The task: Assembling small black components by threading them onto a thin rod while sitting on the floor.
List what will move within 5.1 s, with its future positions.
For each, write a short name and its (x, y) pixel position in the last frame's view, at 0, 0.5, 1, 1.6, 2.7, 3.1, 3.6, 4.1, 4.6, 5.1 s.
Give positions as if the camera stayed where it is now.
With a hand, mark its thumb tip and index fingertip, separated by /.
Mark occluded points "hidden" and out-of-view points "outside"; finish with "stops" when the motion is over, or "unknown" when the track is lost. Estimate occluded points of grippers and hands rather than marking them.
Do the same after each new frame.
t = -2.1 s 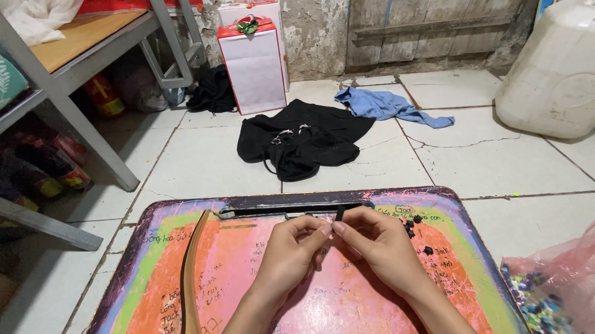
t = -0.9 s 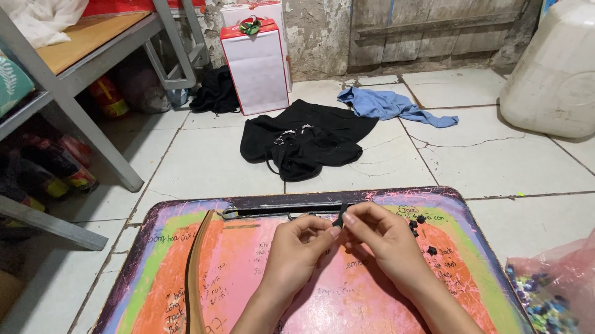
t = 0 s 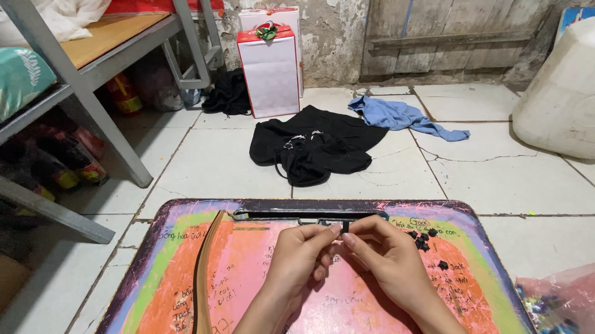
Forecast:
left hand: (334, 226)/(337, 246) (324, 219)/(343, 240) (347, 241)/(350, 244) (337, 237)/(337, 224) (341, 230)/(347, 229) (340, 232)/(346, 235) stops
right hand: (349, 242)/(346, 237) (350, 241)/(347, 231) (356, 233)/(350, 235) (350, 238)/(339, 226) (356, 230)/(348, 229) (358, 227)/(348, 227) (364, 219)/(350, 230) (358, 229)/(349, 232) (354, 232)/(345, 232) (355, 233)/(346, 232)

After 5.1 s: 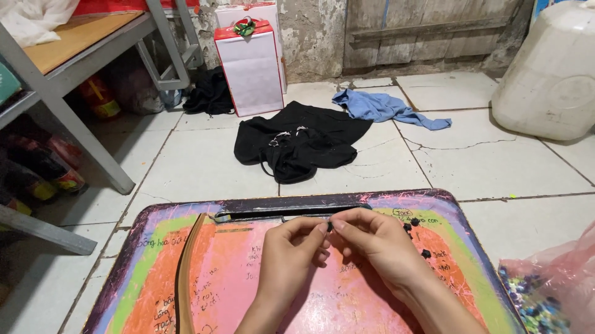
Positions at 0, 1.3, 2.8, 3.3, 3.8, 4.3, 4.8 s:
left hand: (325, 230)/(332, 230) (328, 225)/(332, 221) (322, 223)/(328, 216) (322, 218)/(331, 225) (324, 222)/(327, 228) (325, 222)/(329, 224) (312, 218)/(321, 217)

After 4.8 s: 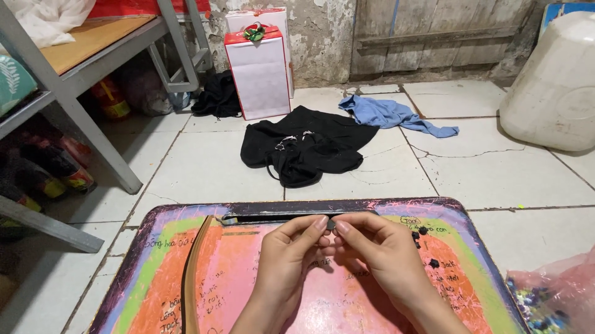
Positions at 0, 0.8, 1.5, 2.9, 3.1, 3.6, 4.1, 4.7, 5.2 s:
right hand: (343, 227)/(333, 226) (339, 229)/(329, 231) (336, 234)/(329, 229) stops

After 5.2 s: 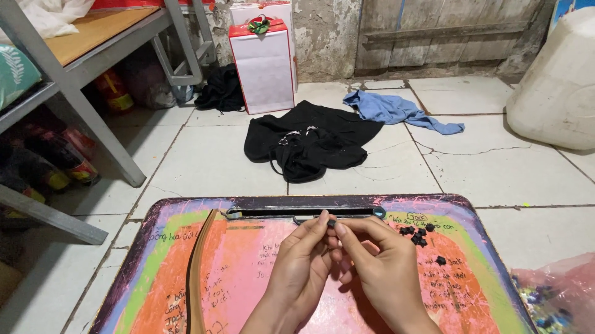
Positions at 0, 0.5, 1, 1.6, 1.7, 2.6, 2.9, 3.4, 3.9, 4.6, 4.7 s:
right hand: (340, 232)/(332, 230) (343, 230)/(337, 227) (342, 233)/(336, 225) (340, 233)/(334, 223) (341, 232)/(336, 218) (343, 231)/(333, 225) (341, 231)/(331, 227) (341, 230)/(332, 228) (341, 229)/(333, 228) (342, 228)/(335, 222) (342, 228)/(334, 216)

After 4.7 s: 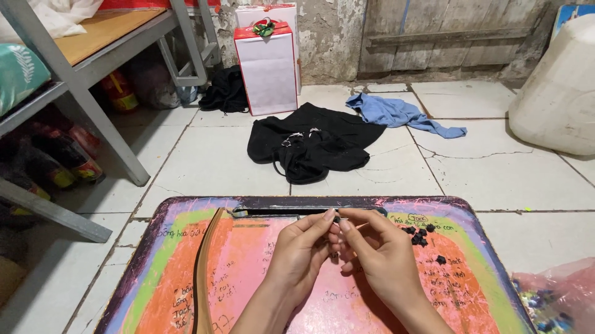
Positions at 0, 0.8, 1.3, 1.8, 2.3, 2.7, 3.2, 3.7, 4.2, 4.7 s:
left hand: (328, 213)/(338, 221) (332, 214)/(336, 220) (346, 228)/(350, 225) (340, 227)/(345, 227) (342, 229)/(346, 229) (343, 230)/(346, 229) (338, 226)/(342, 223) (339, 226)/(344, 223) stops
right hand: (344, 226)/(336, 214) (354, 223)/(345, 217) (353, 225)/(346, 213) (354, 227)/(345, 213) (353, 226)/(346, 220) (355, 223)/(350, 219) (353, 227)/(346, 219) (353, 228)/(346, 223) (353, 230)/(346, 226) (352, 231)/(346, 229)

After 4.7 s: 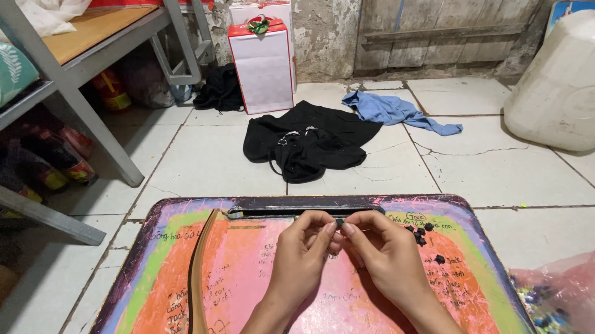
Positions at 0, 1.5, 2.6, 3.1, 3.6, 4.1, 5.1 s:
left hand: (335, 230)/(340, 228) (340, 231)/(345, 231) (337, 228)/(340, 224) (337, 230)/(342, 228) (337, 232)/(342, 230) (334, 232)/(339, 229) (309, 230)/(313, 226)
right hand: (348, 231)/(342, 228) (353, 225)/(349, 229) (350, 226)/(342, 216) (351, 227)/(346, 225) (351, 229)/(345, 229) (353, 222)/(340, 227) (414, 226)/(413, 229)

